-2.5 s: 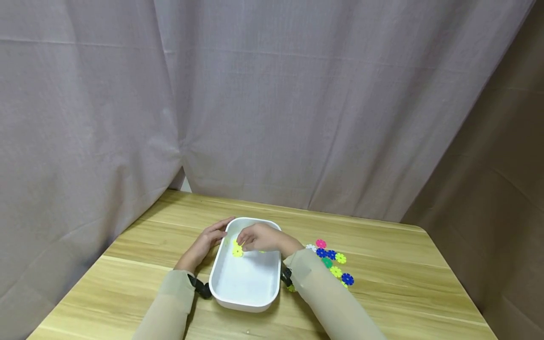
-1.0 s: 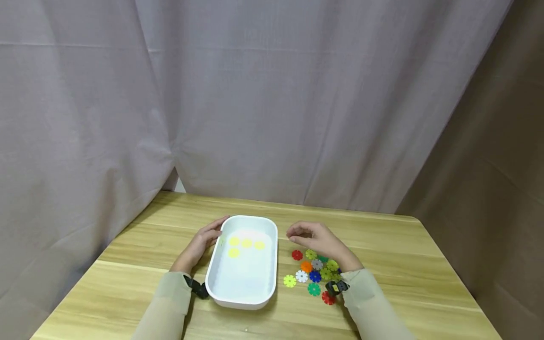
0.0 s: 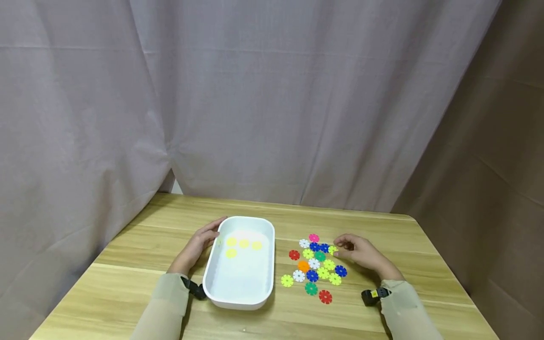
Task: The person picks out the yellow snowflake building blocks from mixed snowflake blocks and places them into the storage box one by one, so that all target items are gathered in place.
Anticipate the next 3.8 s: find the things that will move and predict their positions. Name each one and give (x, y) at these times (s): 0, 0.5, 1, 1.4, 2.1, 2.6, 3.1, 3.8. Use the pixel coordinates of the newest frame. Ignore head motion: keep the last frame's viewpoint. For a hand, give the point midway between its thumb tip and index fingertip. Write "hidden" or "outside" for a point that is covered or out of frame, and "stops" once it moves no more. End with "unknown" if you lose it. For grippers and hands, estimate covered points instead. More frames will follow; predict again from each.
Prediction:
yellow snowflake block: (333, 250) (334, 249) (334, 246) (334, 245) (328, 241) (304, 234) (273, 233) (245, 243)
right hand: (343, 247) (343, 249) (343, 243) (343, 242) (337, 239) (313, 232) (282, 230) (255, 239)

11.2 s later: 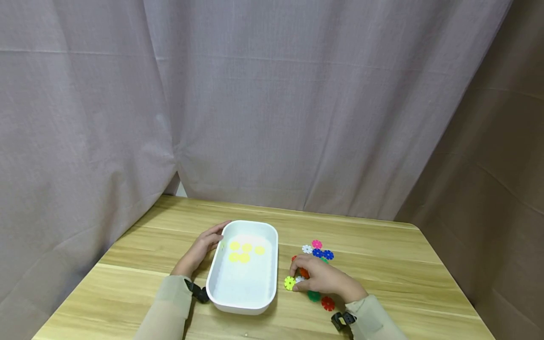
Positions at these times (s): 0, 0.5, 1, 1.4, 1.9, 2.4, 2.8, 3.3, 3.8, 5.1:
yellow snowflake block: (290, 282) (290, 281) (289, 277) (288, 272) (289, 265) (287, 261) (282, 257) (270, 256) (259, 255) (258, 256)
right hand: (301, 282) (301, 279) (302, 276) (301, 270) (302, 263) (300, 259) (294, 255) (281, 253) (269, 251) (267, 250)

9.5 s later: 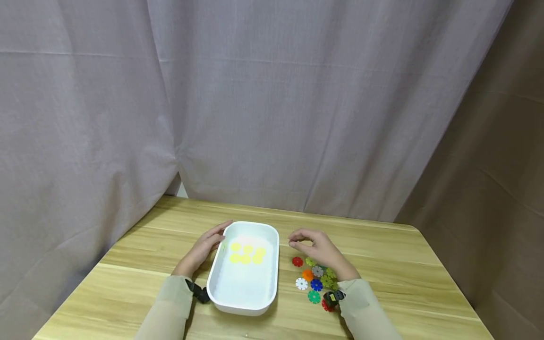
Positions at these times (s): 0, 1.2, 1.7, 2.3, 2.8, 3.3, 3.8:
right hand: (298, 241) (320, 257) (320, 258) (319, 258) (320, 258) (320, 259) (321, 253)

